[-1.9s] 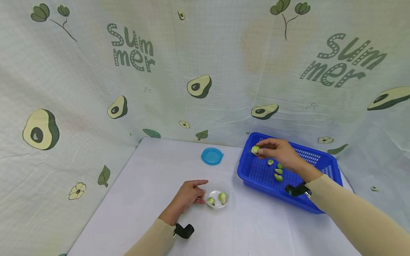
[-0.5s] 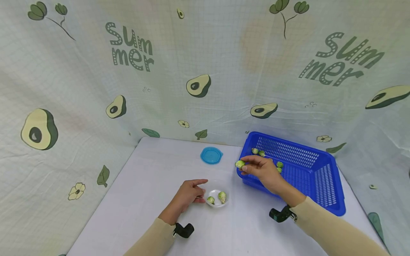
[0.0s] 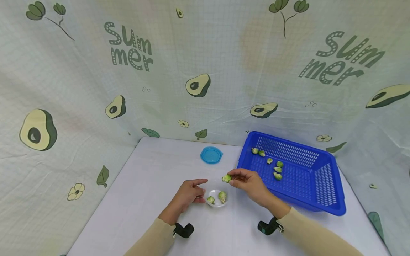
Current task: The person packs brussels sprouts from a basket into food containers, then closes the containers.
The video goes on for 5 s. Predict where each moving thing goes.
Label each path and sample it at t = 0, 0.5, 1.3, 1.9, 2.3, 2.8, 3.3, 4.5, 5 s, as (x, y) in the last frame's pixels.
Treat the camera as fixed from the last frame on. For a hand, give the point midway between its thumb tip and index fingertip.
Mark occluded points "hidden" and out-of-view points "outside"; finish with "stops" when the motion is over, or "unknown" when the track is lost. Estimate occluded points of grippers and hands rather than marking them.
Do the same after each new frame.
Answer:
brussels sprout: (227, 178) (220, 185) (218, 185) (218, 184) (211, 193) stops
right hand: (230, 181) (223, 188) (220, 188) (220, 187) (220, 187) (221, 187) (221, 187) (237, 171) (254, 159)

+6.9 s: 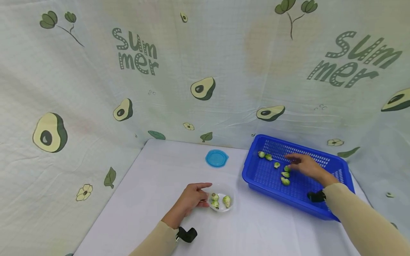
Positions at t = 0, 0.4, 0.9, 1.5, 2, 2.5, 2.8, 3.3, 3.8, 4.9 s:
brussels sprout: (287, 169) (287, 169) (285, 168) (284, 165) (284, 159) (282, 156) (283, 154) (283, 152) (278, 156) (263, 168)
right hand: (290, 163) (288, 165) (288, 168) (286, 164) (285, 158) (286, 157) (287, 155) (287, 152) (282, 156) (267, 170)

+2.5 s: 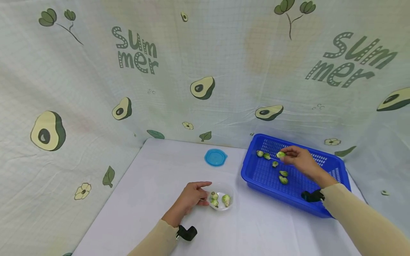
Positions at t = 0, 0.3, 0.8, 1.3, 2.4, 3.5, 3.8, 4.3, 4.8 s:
brussels sprout: (281, 155) (281, 153) (281, 151) (276, 155) (262, 166) (244, 179) (236, 184) (227, 191) (225, 190)
right hand: (284, 156) (286, 154) (286, 151) (281, 155) (266, 168) (246, 182) (238, 187) (228, 194) (227, 194)

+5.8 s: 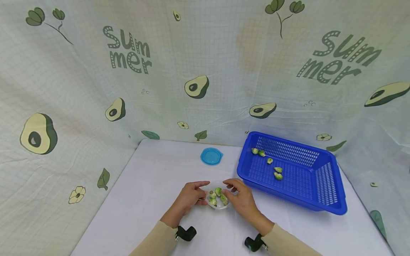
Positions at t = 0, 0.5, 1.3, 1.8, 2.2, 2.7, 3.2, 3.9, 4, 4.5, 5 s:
right hand: (224, 190) (228, 185) (261, 157) (272, 150) (277, 147) (276, 150) (273, 158) (273, 163) (273, 164) (271, 161) (272, 155)

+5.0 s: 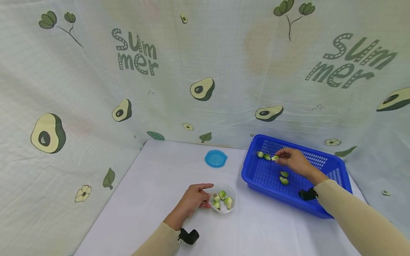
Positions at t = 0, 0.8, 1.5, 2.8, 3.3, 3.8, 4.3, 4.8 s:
small brussels sprout: (275, 158) (277, 152) (273, 156) (251, 176) (238, 189) (229, 194) stops
right hand: (278, 160) (281, 152) (277, 157) (255, 179) (241, 191) (232, 197) (230, 198) (228, 197)

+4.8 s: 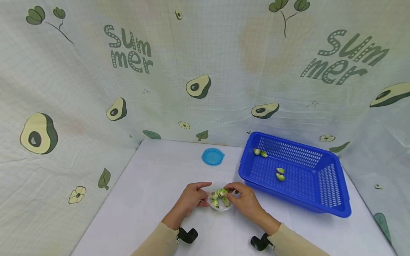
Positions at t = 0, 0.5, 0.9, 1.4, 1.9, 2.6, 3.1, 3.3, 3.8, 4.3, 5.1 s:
small brussels sprout: (224, 192) (222, 206) stops
right hand: (226, 195) (227, 194) (227, 193) (228, 190) (246, 173) (274, 150) (281, 151) (281, 153) (282, 157) (284, 164) (282, 172)

